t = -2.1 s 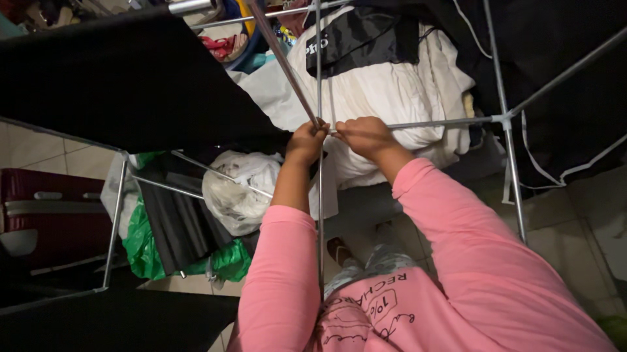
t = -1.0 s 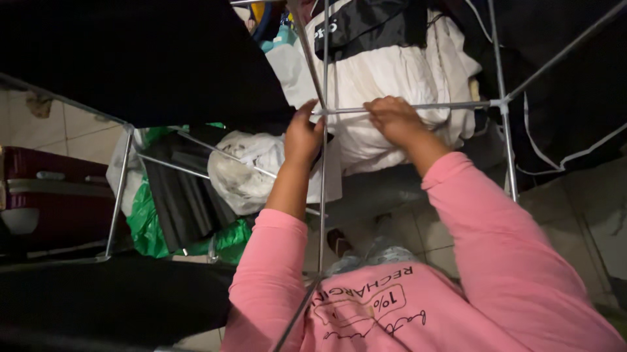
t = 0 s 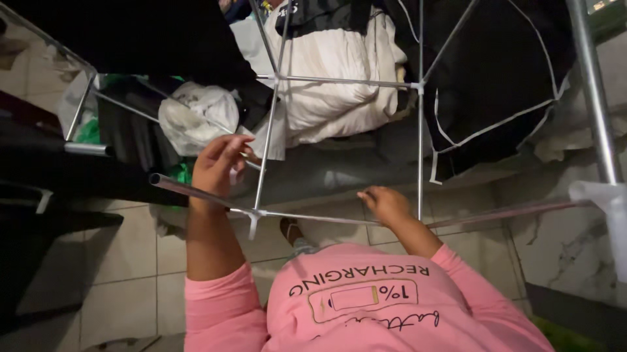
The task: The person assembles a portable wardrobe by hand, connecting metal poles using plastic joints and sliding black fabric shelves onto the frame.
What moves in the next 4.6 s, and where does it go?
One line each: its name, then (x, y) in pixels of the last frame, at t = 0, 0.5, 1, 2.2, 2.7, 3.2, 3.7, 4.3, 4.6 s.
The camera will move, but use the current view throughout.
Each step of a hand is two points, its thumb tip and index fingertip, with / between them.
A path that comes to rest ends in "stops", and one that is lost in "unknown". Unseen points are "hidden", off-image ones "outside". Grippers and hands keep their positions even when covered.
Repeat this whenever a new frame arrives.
black fabric shelf panel: hidden (170, 188) (170, 188) (170, 188) (170, 188) (170, 188) (170, 188) (170, 188) (161, 228)
thin metal pole: (211, 121) (211, 121) (211, 121) (211, 121) (211, 121) (211, 121) (117, 209) hidden hidden
white plastic bag: (198, 117) (198, 117) (198, 117) (198, 117) (198, 117) (198, 117) (198, 117) (160, 170) (164, 168)
left hand: (236, 141)/(247, 138) (266, 211)/(269, 203) (254, 219)/(255, 211) (308, 262)/(309, 257) (314, 267)/(315, 259) (251, 271)/(256, 265) (244, 340)/(240, 332) (251, 343)/(247, 337) (247, 338)/(247, 331)
right hand: (359, 196)/(367, 193) (358, 200)/(364, 197) (358, 205)/(365, 201) (374, 237)/(375, 242) (352, 177)/(352, 170) (246, 195)/(246, 187) (168, 240)/(150, 216) (177, 206)/(150, 215) (189, 200)/(164, 209)

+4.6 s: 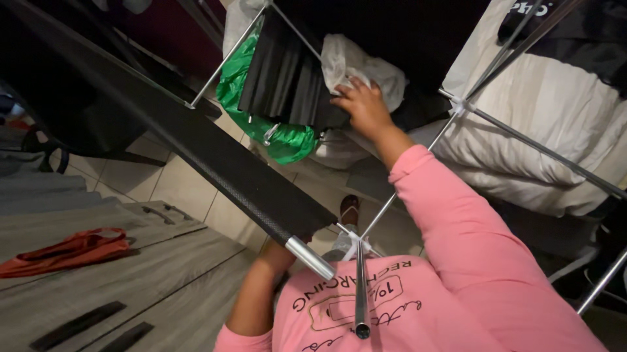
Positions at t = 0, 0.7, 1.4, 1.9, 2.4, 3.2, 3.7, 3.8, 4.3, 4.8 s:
black fabric shelf panel: (331, 112) (330, 140) (372, 110) (470, 51) (419, 47) (425, 49) (433, 83) (457, 69) (556, 91) (534, 149)
small white plastic connector: hidden hidden (326, 132) (334, 172) (356, 165) (361, 155) hidden hidden hidden hidden
left hand: (307, 237)/(309, 233) (351, 200)/(342, 165) (349, 143)/(344, 128) (333, 169)/(341, 137) (353, 162)/(365, 139) (360, 147)/(362, 121) (381, 143)/(392, 127) (393, 135)/(394, 115) (417, 127)/(416, 116) (416, 163)/(418, 145)
right hand: (352, 110)/(332, 101) (358, 120)/(330, 112) (362, 129)/(360, 101) (384, 126)/(375, 107) (368, 122)/(365, 106) (380, 164)/(380, 124) (415, 151)/(421, 132) (439, 146)/(443, 118) (439, 132)/(446, 105) (595, 59)/(585, 64)

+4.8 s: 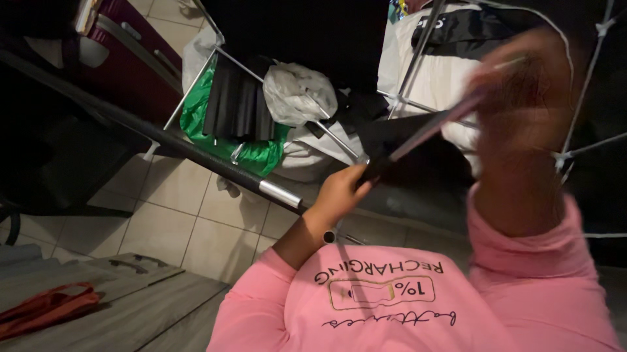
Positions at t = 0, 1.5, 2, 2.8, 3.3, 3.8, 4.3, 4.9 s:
black fabric shelf panel: (416, 156) (336, 179) (319, 148) (452, 143) (497, 183) (506, 190) (492, 195) (466, 174)
thin metal pole: (441, 122) (304, 94) (289, 95) stops
small white plastic connector: hidden (336, 206) (325, 186) (325, 165) (338, 158) (281, 126) (263, 132) (290, 102)
left hand: (371, 182)/(370, 166) (325, 185)/(332, 203) (314, 174)/(312, 165) (330, 170)/(327, 158) (339, 163)/(340, 149) (285, 127)/(274, 122) (275, 128)/(253, 122) (361, 94)/(355, 86)
right hand: (472, 80)/(468, 84) (349, 131)/(352, 109) (355, 192)/(353, 158) (496, 177)/(515, 173) (504, 225)/(529, 226) (501, 230)/(520, 223) (484, 228)/(498, 227) (479, 215)/(499, 205)

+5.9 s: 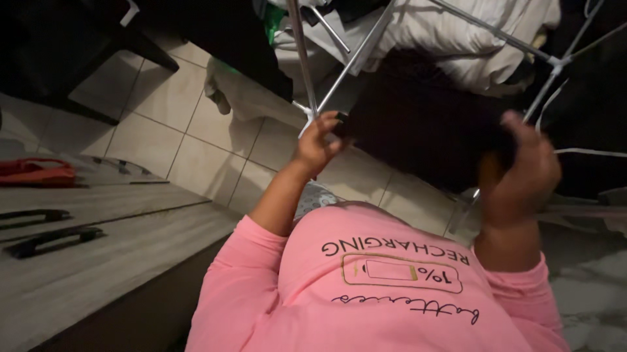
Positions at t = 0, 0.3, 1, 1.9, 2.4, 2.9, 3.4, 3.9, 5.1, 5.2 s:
black fabric shelf panel: (426, 122) (341, 141) (350, 136) (374, 132) (370, 125) (364, 136) (374, 133) (359, 154) (369, 133) (369, 135)
metal frame crossbar: (379, 167) (379, 167) (379, 167) (398, 134) (398, 138) (402, 142) (403, 140) (401, 154) (407, 148) (407, 149)
left hand: (350, 140)/(343, 117) (344, 138)/(343, 148) (307, 119)/(290, 107) (318, 89)/(313, 91) (318, 93)/(313, 97) (324, 96)/(318, 103) (328, 94)/(322, 100) (327, 101)/(321, 104) (334, 88)/(327, 98) (334, 90)/(327, 101)
right hand: (490, 145)/(508, 118) (401, 149)/(423, 112) (389, 129)/(373, 106) (337, 120)/(342, 125) (338, 127)/(353, 130) (343, 130)/(355, 133) (345, 128)/(358, 131) (332, 128)/(339, 133) (338, 121)/(352, 126) (338, 124)/(346, 127)

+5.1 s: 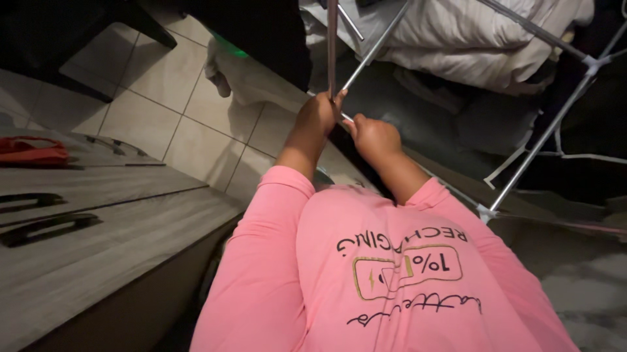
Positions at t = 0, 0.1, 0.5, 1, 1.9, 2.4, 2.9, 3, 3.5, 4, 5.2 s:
black fabric shelf panel: (355, 156) (356, 156) (344, 163) (334, 147) outside outside outside stops
metal frame crossbar: (407, 159) (407, 160) (406, 168) (401, 166) (449, 163) (449, 163) (424, 125) (420, 127) (405, 124) (403, 120) (411, 121)
metal pole wardrobe frame with white joints: (377, 47) (377, 47) (378, 50) (369, 53) (429, 40) (429, 40) (392, 22) (384, 32) (357, 33) (359, 17) (324, 26)
left hand: (345, 89)/(338, 98) (345, 91)/(337, 101) (346, 100)/(338, 107) (342, 103)/(333, 108) (344, 127)/(334, 109) (350, 120)/(353, 121) (340, 90)/(334, 100) (334, 89)/(327, 101) (308, 95)/(307, 105) (330, 104)/(312, 101) (301, 71)/(295, 83)
right hand: (346, 123)/(359, 128) (345, 125)/(354, 129) (347, 133)/(356, 139) (345, 133)/(353, 137) outside (584, 46)/(625, 33) (374, 115)/(371, 125) (365, 115)/(365, 127) (345, 121)/(355, 118) (349, 116)/(351, 118) (363, 125)/(359, 127)

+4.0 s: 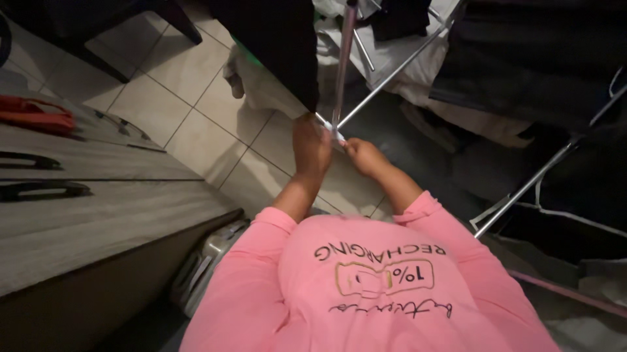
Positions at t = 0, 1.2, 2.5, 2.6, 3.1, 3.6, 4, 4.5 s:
black fabric shelf panel: (524, 64) (524, 64) outside outside (591, 93) (568, 152) (572, 190) (577, 199)
metal frame crossbar: (382, 181) (391, 183) (425, 229) (423, 221) (437, 185) (437, 185) (437, 185) hidden
metal pole wardrobe frame with white joints: (392, 75) (364, 60) (477, 100) stops
left hand: (331, 128)/(318, 117) (324, 84)/(313, 90) (515, 163)/(532, 161) (515, 151)/(539, 148) (447, 136)/(457, 108) (424, 133)/(417, 69) (429, 142)/(446, 142) (454, 181)/(466, 177)
right hand: (344, 145)/(346, 147) (352, 159)/(348, 158) (412, 228)/(421, 217) (410, 220)/(423, 210) (460, 175)/(488, 152) outside outside outside/(615, 251)

